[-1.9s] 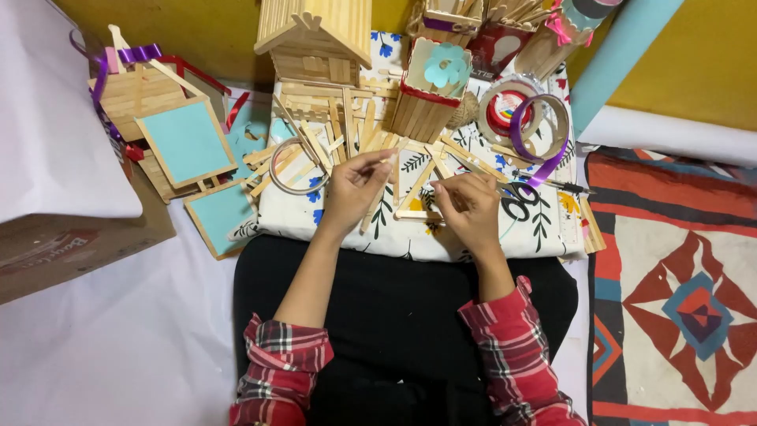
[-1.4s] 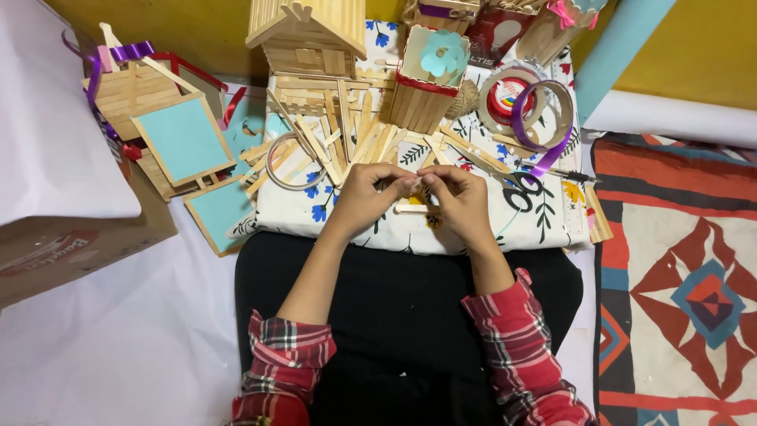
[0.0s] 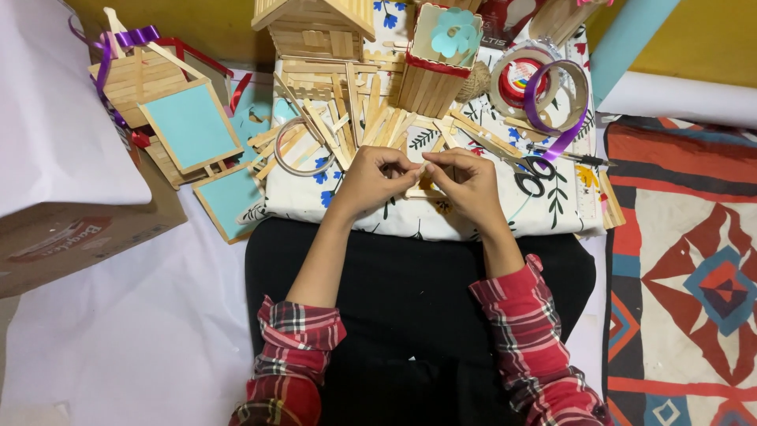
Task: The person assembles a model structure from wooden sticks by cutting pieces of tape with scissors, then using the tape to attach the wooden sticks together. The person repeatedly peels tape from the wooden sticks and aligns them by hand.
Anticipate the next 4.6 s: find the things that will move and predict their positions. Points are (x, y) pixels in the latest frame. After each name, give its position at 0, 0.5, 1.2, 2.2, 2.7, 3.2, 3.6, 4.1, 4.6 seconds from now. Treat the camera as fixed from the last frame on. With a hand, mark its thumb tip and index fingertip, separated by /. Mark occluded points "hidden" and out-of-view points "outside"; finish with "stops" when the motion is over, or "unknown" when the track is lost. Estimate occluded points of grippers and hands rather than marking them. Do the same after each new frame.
wooden craft stick: (421, 168) (422, 169) (415, 174) (430, 155) (431, 148) (428, 160) stops
left hand: (418, 178)/(418, 177) (414, 177)/(417, 177) (417, 173)/(418, 171) (417, 164)/(424, 161) (394, 137)/(416, 140) (406, 161)/(415, 156) (398, 156)/(404, 150) (410, 186)/(417, 173) (414, 192)/(417, 174)
right hand: (427, 170)/(425, 157) (435, 168)/(424, 157) (430, 162)/(434, 155) (458, 157)/(455, 131) (469, 145)/(470, 140) (457, 132)/(457, 123) (456, 124)/(456, 119) (450, 133)/(450, 127) (447, 136)/(446, 130)

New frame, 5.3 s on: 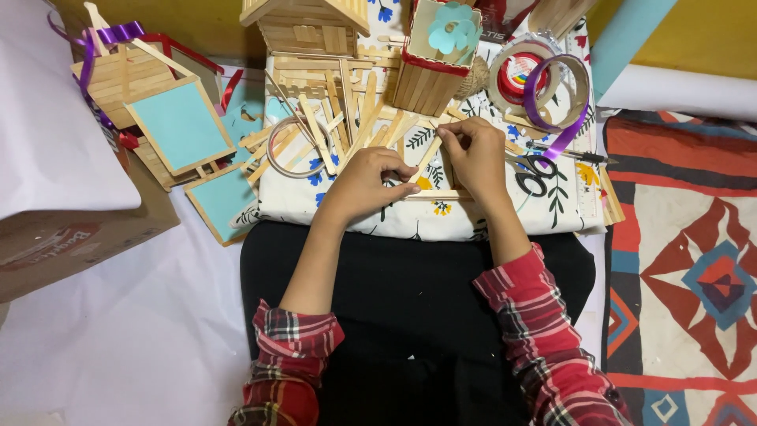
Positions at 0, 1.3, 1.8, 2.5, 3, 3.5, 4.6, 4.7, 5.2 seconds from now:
thin white tape roll: (296, 148) (290, 145) (299, 151) (329, 171) (348, 160) (361, 169) (371, 217) (371, 217) (312, 151)
black-handled scissors: (522, 166) (522, 166) (522, 166) (522, 166) (522, 166) (523, 157) (451, 205) (451, 205) (519, 156)
left hand: (409, 192)/(411, 179) (304, 136)/(303, 132) (319, 181)/(312, 179) (353, 196)/(351, 184) (367, 177)/(346, 168) (382, 181)/(379, 158) (382, 216)/(387, 190) (382, 217)/(387, 191) (333, 181)/(340, 140)
right hand: (444, 133)/(441, 129) (361, 166)/(361, 162) (341, 178)/(330, 162) (355, 181)/(356, 172) (486, 164)/(488, 158) (537, 182)/(542, 169) (477, 222)/(478, 199) (478, 221)/(480, 198) (532, 174)/(547, 162)

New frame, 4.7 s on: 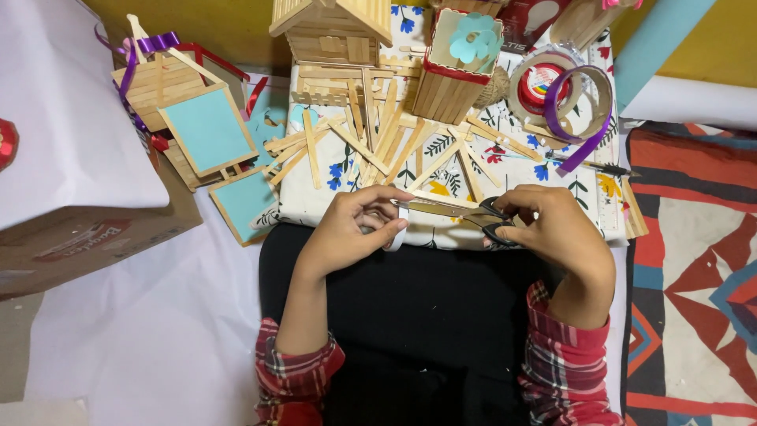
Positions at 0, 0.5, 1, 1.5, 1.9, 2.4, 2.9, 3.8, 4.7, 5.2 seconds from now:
thin white tape roll: (390, 225) (336, 160) (330, 156) stops
black-handled scissors: (471, 215) (540, 169) (546, 166) stops
wooden craft stick: hidden hidden hidden hidden hidden hidden hidden (417, 130) (450, 157) (455, 161)
left hand: (402, 225)/(408, 200) (356, 189)/(364, 150) (416, 169)/(420, 158) (422, 181)/(427, 156) (395, 161)/(401, 156) (390, 162)/(404, 171) (397, 163)/(406, 174) (397, 161)/(405, 168) (418, 164)/(418, 167) (428, 175)/(423, 182)
right hand: (497, 232)/(500, 209) (553, 187)/(568, 175) (506, 155)/(508, 151) (428, 180)/(431, 174) (449, 160)/(452, 150) (439, 139)/(409, 116) (447, 129)/(422, 105) (446, 129)/(422, 115) (488, 149)/(515, 120) (482, 146)/(522, 107)

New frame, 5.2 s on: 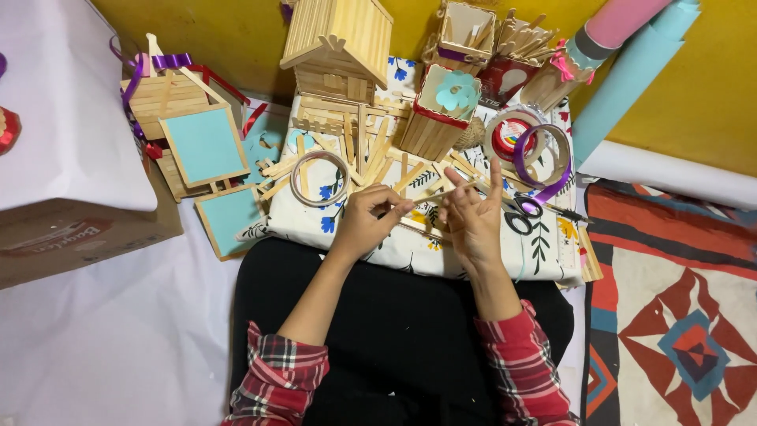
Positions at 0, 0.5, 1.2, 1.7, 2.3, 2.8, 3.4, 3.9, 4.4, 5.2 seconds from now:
wooden craft stick: (435, 196) (428, 201) (419, 199) (413, 199) (414, 199) (414, 195) (415, 196) (416, 197) (421, 199) (419, 202)
left hand: (411, 206)/(406, 212) (409, 206)/(410, 193) (407, 209)/(406, 202) (404, 205)/(404, 199) (405, 204)/(406, 193) (405, 202)/(406, 192) (406, 206)/(408, 194) (405, 207)/(408, 195) (405, 204)/(404, 195) (399, 195)/(407, 184)
right hand: (459, 186)/(494, 157) (452, 197)/(490, 150) (423, 203)/(426, 203) (419, 201)/(419, 197) (424, 201)/(422, 200) (415, 199)/(438, 198) (415, 200)/(438, 195) (413, 199)/(436, 197) (412, 201)/(443, 191) (438, 207)/(435, 201)

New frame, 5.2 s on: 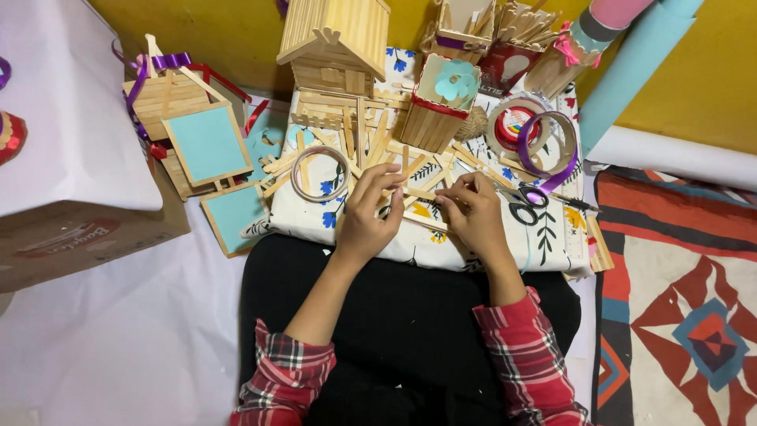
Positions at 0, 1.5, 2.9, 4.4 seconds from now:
thin white tape roll: (321, 174) (352, 184) (369, 223) (378, 222)
black-handled scissors: (518, 196) (518, 196) (524, 200) (458, 227)
wooden craft stick: (420, 194) hidden (436, 198) (436, 198)
left hand: (398, 187)/(406, 176) (364, 206)/(357, 192) (389, 218)/(383, 199) (394, 232)/(395, 207)
right hand: (440, 198)/(437, 193) (377, 154)/(366, 147) (531, 219)/(532, 204) (478, 244)/(485, 225)

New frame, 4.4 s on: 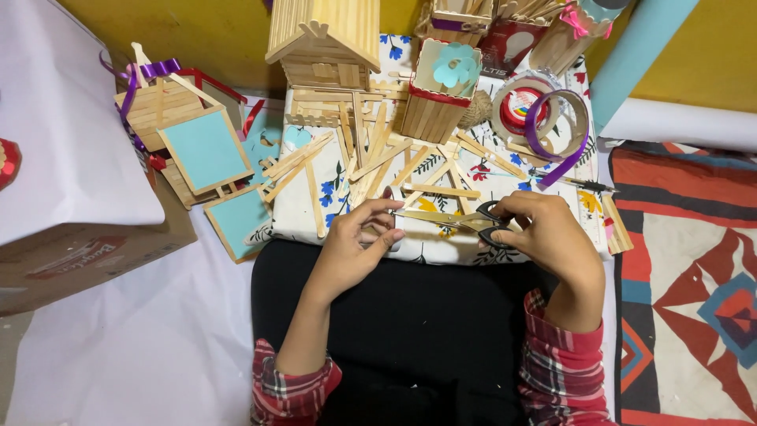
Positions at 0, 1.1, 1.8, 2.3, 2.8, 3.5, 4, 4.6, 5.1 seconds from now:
thin white tape roll: (384, 221) (327, 178) stops
black-handled scissors: (468, 220) (527, 173) stops
wooden craft stick: (441, 191) (425, 189) (448, 191) (443, 161) (446, 188) (433, 186) (432, 189) stops
left hand: (401, 232)/(400, 206) (420, 188)/(427, 182) (411, 185)/(415, 172) (428, 194)/(430, 183) (425, 192)/(428, 183) (423, 199)/(428, 182) (423, 199)/(427, 184) (422, 201)/(425, 173) (420, 199)/(423, 171)
right hand: (491, 237)/(497, 217) (436, 191)/(439, 182) (486, 202)/(488, 172) (460, 176)/(493, 143) (469, 187)/(479, 149) (435, 189)/(437, 190) (433, 189)/(438, 191) (434, 192)/(437, 193) (428, 194)/(437, 196)

